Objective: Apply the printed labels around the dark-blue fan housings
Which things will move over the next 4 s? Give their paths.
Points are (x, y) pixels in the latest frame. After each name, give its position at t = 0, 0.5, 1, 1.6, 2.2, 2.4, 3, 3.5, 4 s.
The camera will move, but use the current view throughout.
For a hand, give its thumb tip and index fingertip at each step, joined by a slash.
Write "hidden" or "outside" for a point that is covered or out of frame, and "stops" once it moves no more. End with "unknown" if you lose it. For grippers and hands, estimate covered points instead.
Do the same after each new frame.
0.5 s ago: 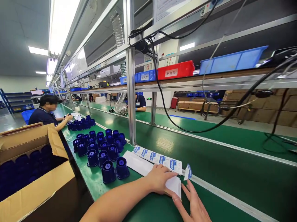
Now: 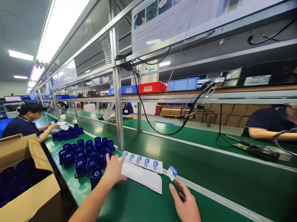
dark-blue fan housing: (135, 189) (174, 213) outside outside outside outside (190, 219) outside outside
blue and white printed label: (172, 173) (188, 180) (217, 196) (223, 206) (210, 196) (219, 197) (214, 210) (216, 214) (222, 213)
left hand: (127, 182)/(126, 160) (171, 221)/(173, 201) outside/(184, 203) outside/(188, 216) outside/(190, 213) outside/(198, 220) outside/(183, 199) outside/(197, 210) outside/(193, 208)
right hand: (171, 182)/(172, 180) (195, 194)/(191, 187) outside/(218, 207) outside/(229, 217) outside/(215, 209) outside/(216, 208) outside outside outside

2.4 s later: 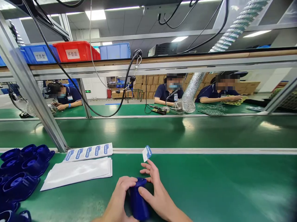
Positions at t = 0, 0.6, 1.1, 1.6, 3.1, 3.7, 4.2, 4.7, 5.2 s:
dark-blue fan housing: (139, 199) (132, 184) (134, 196) (135, 195) (135, 192) (132, 194) (124, 181) (126, 184) (126, 186)
blue and white printed label: (147, 154) (145, 166) (146, 169) (149, 166) (136, 159) (150, 164) (149, 168) (139, 187) (138, 190)
left hand: (136, 213)/(136, 185) (133, 200)/(127, 171) (130, 207)/(134, 179) (131, 205)/(132, 178) (140, 209)/(133, 176) outside/(129, 173) (128, 195)/(123, 167) (128, 198)/(128, 169) (130, 199)/(130, 169)
right hand: (140, 187)/(146, 163) (150, 179)/(150, 172) (154, 174)/(153, 177) (157, 170)/(156, 174) outside/(142, 167) (155, 173)/(158, 169) (152, 171)/(154, 179) (143, 185)/(149, 197) (141, 186)/(151, 199)

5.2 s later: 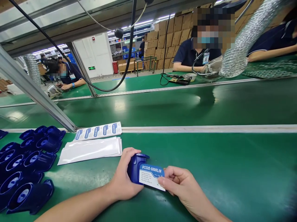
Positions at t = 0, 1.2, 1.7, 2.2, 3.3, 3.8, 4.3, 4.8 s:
dark-blue fan housing: (137, 169) (137, 169) (137, 170) (137, 170) (136, 170) (136, 170) (140, 172) (145, 178)
blue and white printed label: (152, 177) (150, 178) (150, 178) (150, 177) (149, 177) (149, 176) (152, 179) (154, 184)
left hand: (142, 181)/(142, 153) (142, 182)/(142, 153) (141, 182)/(142, 153) (141, 181)/(142, 153) (141, 182)/(141, 154) (141, 182)/(142, 154) (144, 182)/(144, 159) (149, 187)/(149, 165)
right hand: (156, 175)/(169, 186) (154, 177)/(167, 188) (154, 176)/(167, 187) (153, 176)/(166, 187) (152, 176)/(165, 187) (153, 176)/(163, 186) (159, 162)/(155, 156) (145, 183)/(145, 161)

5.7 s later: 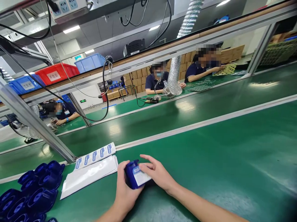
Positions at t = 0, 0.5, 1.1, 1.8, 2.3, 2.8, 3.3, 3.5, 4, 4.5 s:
dark-blue fan housing: (136, 175) (135, 166) (136, 175) (137, 177) (136, 179) (136, 179) (136, 180) (136, 181) stops
blue and white printed label: (141, 175) (138, 163) (139, 174) (139, 176) (139, 178) (138, 178) (139, 179) (139, 180) (140, 187) (139, 184)
left hand: (141, 180)/(129, 162) (136, 180)/(125, 162) (137, 190)/(132, 169) (138, 188)/(134, 171) (137, 191)/(131, 175) (140, 189)/(132, 177) (139, 186)/(132, 179) (139, 186)/(133, 180) (138, 177)/(135, 172) (133, 170)/(133, 170)
right hand: (139, 167)/(138, 158) (144, 176)/(143, 150) (140, 185)/(135, 168) (141, 176)/(138, 167) (140, 190)/(136, 169) (139, 190)/(135, 171) (139, 187)/(136, 173) (139, 188)/(136, 173) (138, 175)/(144, 182) (137, 198)/(138, 180)

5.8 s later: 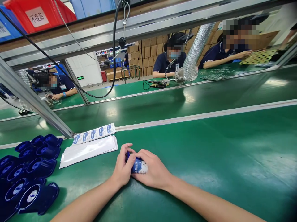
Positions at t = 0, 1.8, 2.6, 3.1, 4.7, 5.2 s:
dark-blue fan housing: (137, 165) (132, 164) (136, 159) (133, 159) (179, 135) (179, 135)
blue and white printed label: (140, 166) (137, 164) (139, 163) (132, 164) hidden hidden
left hand: (133, 153)/(132, 146) (117, 146)/(128, 143) (129, 158)/(132, 146) (133, 155)/(130, 149) (102, 140)/(104, 129) (97, 139)/(96, 128)

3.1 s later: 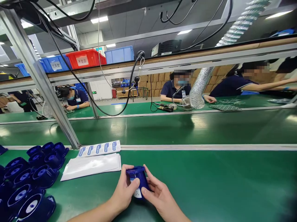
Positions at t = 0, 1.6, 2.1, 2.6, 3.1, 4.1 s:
dark-blue fan housing: (138, 183) (186, 165) stops
blue and white printed label: (136, 189) hidden hidden hidden hidden (185, 171)
strip of printed labels: (99, 149) (99, 149) (100, 150) (99, 150) (98, 146) (127, 175)
left hand: (138, 178)/(135, 171) (107, 156)/(110, 145) (102, 154)/(103, 142) (100, 153)/(103, 142) (102, 139)/(104, 142) (124, 175)/(123, 179)

